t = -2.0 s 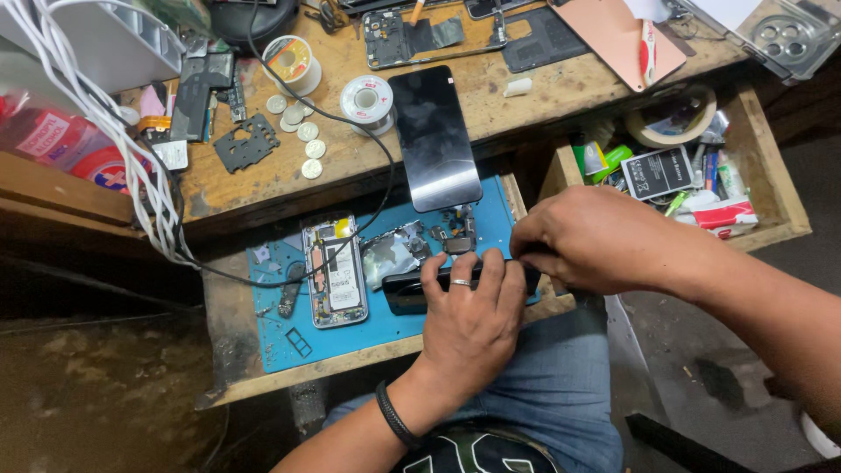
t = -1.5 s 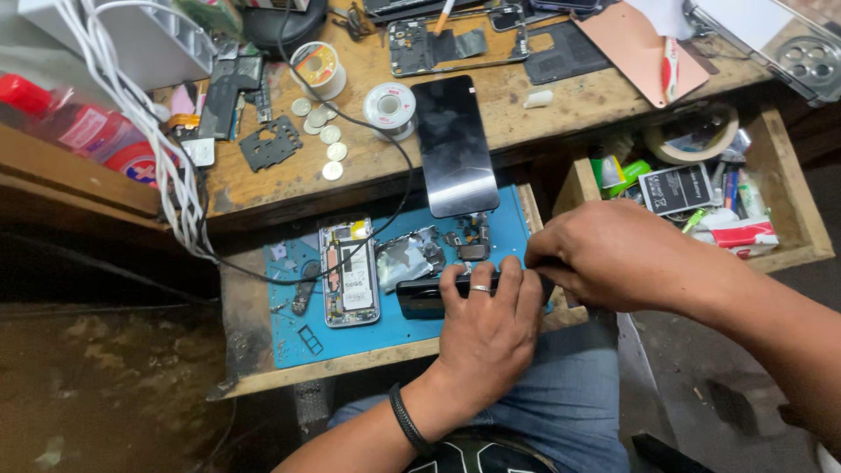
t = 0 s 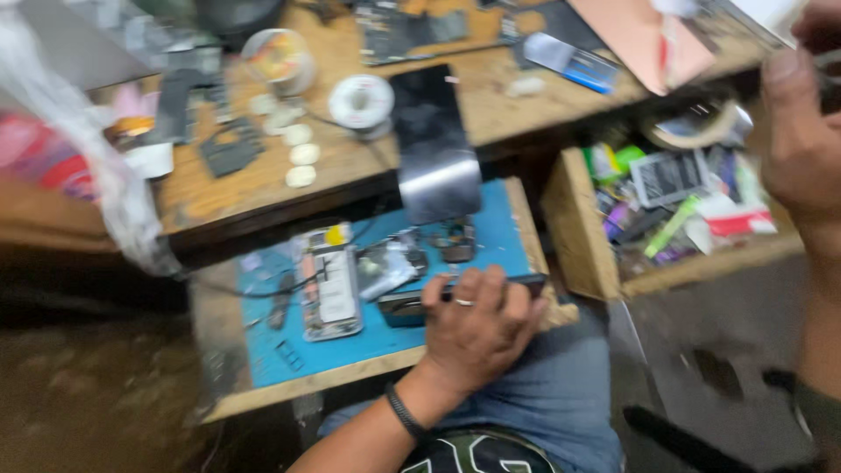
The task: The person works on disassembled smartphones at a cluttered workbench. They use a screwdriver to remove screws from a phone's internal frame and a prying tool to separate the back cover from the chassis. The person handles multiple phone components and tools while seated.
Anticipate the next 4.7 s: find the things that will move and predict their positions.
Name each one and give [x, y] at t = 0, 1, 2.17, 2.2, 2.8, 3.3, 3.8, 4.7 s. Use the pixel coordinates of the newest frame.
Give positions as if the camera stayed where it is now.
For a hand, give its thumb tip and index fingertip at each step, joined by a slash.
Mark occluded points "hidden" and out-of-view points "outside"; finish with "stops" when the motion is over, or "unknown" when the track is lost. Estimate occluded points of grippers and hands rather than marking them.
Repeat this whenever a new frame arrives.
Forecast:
red and white glue tube: [728, 219] [778, 158] [676, 199] [676, 199] [676, 199] [795, 174] [730, 216] [840, 250]
right hand: [777, 80]/[788, 54] [785, 190]/[799, 159] outside outside [795, 144]/[814, 130] [792, 212]/[803, 179] [700, 217]/[700, 204] [663, 266]/[647, 231]

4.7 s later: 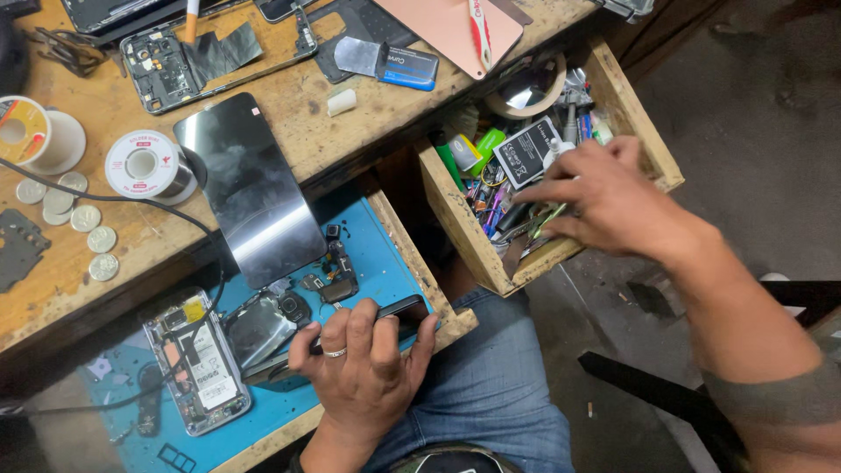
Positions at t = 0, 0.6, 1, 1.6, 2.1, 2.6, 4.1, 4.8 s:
black smartphone: [336, 342] [337, 343] [340, 340] [337, 347] [337, 345] [338, 342] [349, 357] [397, 327]
wooden drawer full of clutter: [545, 171] [545, 171] [555, 172] [578, 225] [568, 223] stops
masking tape roll: [526, 84] [526, 84] [526, 84] [526, 84] [547, 165] [551, 122] [557, 130] [557, 130]
left hand: [430, 318]/[391, 320] [431, 315]/[391, 319] [434, 318]/[397, 318] [434, 323]/[394, 323] [431, 324]/[392, 323] [433, 320]/[395, 322] [440, 333]/[402, 332] [442, 329]/[405, 334]
right hand: [545, 240]/[522, 209] [548, 190]/[549, 150] [525, 293]/[519, 264] [553, 355]/[553, 313] [510, 206]/[532, 134] [520, 167]/[551, 106] [465, 182]/[468, 174] outside

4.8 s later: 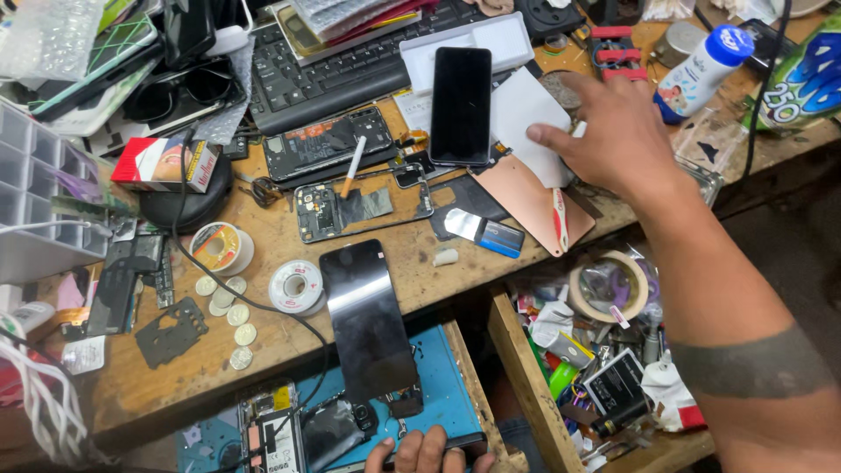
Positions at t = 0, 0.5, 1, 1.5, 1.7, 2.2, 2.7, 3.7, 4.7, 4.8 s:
black smartphone: [440, 452] [465, 449] [469, 458] [408, 459] [409, 456] [418, 457] [428, 458] stops
translucent white sheet: [532, 121] [537, 43] [455, 59] [345, 82] [288, 93] stops
dark purple-edged smartphone: [461, 105] [461, 105] [461, 105] [461, 105] [461, 105] [461, 105] [461, 105] [461, 105] [472, 128] [472, 130]
left hand: [484, 464]/[447, 462] [486, 471]/[457, 462] outside/[465, 469] [487, 453]/[454, 452] [485, 454]/[454, 453] [487, 449]/[460, 456] [492, 449]/[468, 463] [484, 446]/[469, 454] [484, 448]/[464, 458] [484, 446]/[465, 461]
right hand: [539, 135]/[570, 84] [592, 23]/[601, 15] [594, 27]/[598, 19] [589, 80]/[587, 115] [577, 113]/[587, 130] [488, 131]/[500, 163] [420, 121]/[403, 116] [420, 134]/[406, 132] [415, 150]/[401, 124] [415, 154]/[403, 120]

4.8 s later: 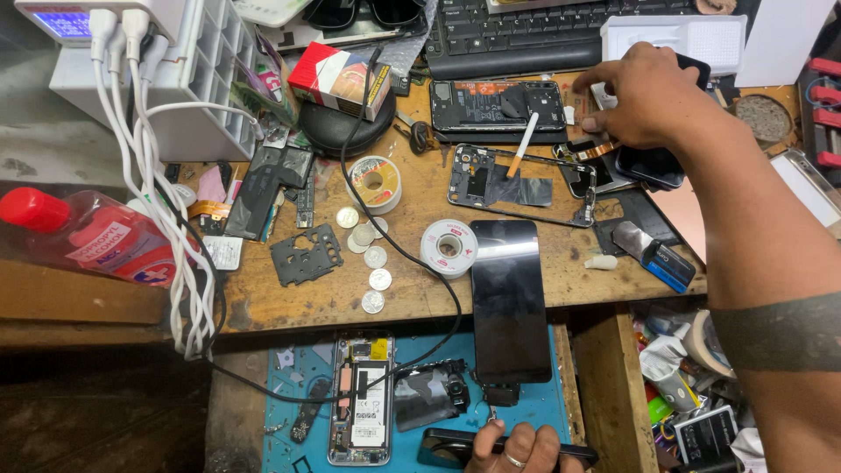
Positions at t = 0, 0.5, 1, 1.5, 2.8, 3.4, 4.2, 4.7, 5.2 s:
black smartphone: [506, 452] [509, 455] [508, 456] [509, 450] [505, 451] [505, 450] [507, 449] [527, 466] [523, 468]
white plastic box: [674, 43] [675, 43] [675, 39] [705, 38] [693, 36] [706, 32] [699, 63] stops
dark purple-edged smartphone: [662, 121] [662, 129] [661, 135] [659, 139] [660, 146] [663, 147] [684, 142] stops
thin plastic prying card: hidden hidden hidden hidden hidden hidden [814, 46] outside outside
left hand: [578, 459]/[552, 465] [574, 458]/[550, 471] [576, 465]/outside [570, 459]/[553, 470] [567, 456]/[551, 468] [567, 457]/[551, 465] [589, 462]/[553, 466] outside/[592, 470] outside/[588, 467]
right hand: [583, 129]/[579, 85] [572, 142]/[579, 85] [579, 139]/[577, 82] [581, 125]/[574, 77] [582, 141]/[585, 74] [579, 116]/[585, 72] [775, 68]/outside outside/[800, 469] outside/[635, 463]

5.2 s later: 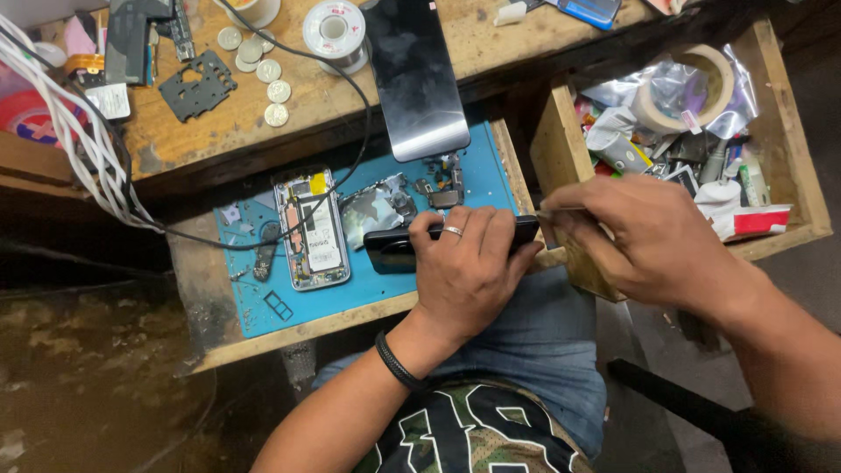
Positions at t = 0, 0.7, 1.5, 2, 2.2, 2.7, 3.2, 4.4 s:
black smartphone: [451, 242] [450, 246] [441, 252] [437, 247] [436, 248] [436, 246] stops
thin plastic prying card: [562, 213] [540, 222] [525, 227] [542, 229] [539, 233] [537, 232] [536, 234] hidden
left hand: [535, 244]/[509, 221] [535, 242]/[508, 224] [529, 249]/[501, 229] [521, 249]/[493, 229] [519, 253]/[494, 229] [510, 246]/[503, 223] [508, 241]/[498, 221] [506, 240]/[496, 224]
right hand: [565, 221]/[552, 204] [542, 237]/[542, 214] [530, 243]/[542, 230] [531, 240]/[538, 230] [530, 243]/[535, 231] [533, 243]/[539, 234] stops

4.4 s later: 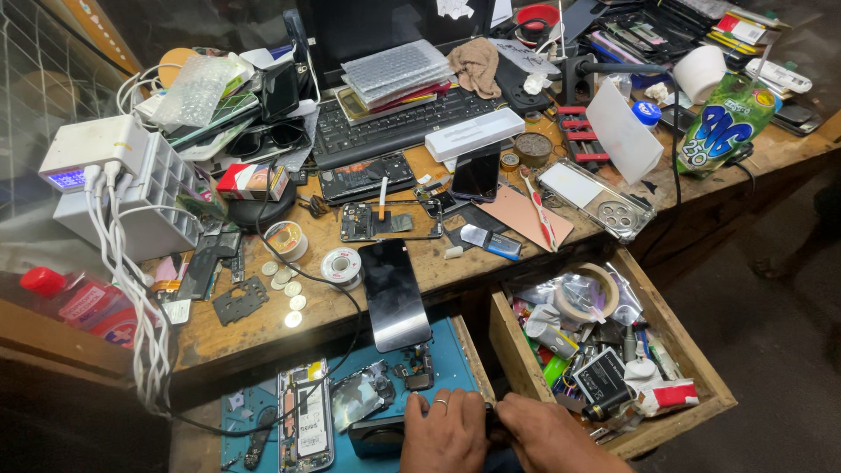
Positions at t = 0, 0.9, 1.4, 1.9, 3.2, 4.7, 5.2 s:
black smartphone: [418, 431] [445, 385] [433, 383] [443, 391] [439, 387] [439, 377] [434, 384]
thin plastic prying card: hidden [495, 372] [468, 366] [464, 373] [470, 391] [482, 403] [480, 404]
left hand: [483, 424]/[471, 408] [480, 398]/[425, 349] [472, 400]/[431, 358] [459, 399]/[435, 375] [441, 412]/[436, 355] [456, 380]/[439, 370] [454, 378]/[438, 369]
right hand: [512, 429]/[512, 423] [493, 388]/[493, 379] [470, 377]/[471, 366] [460, 388]/[462, 378] [459, 405]/[464, 389] [461, 407]/[459, 393] [462, 413]/[466, 402]

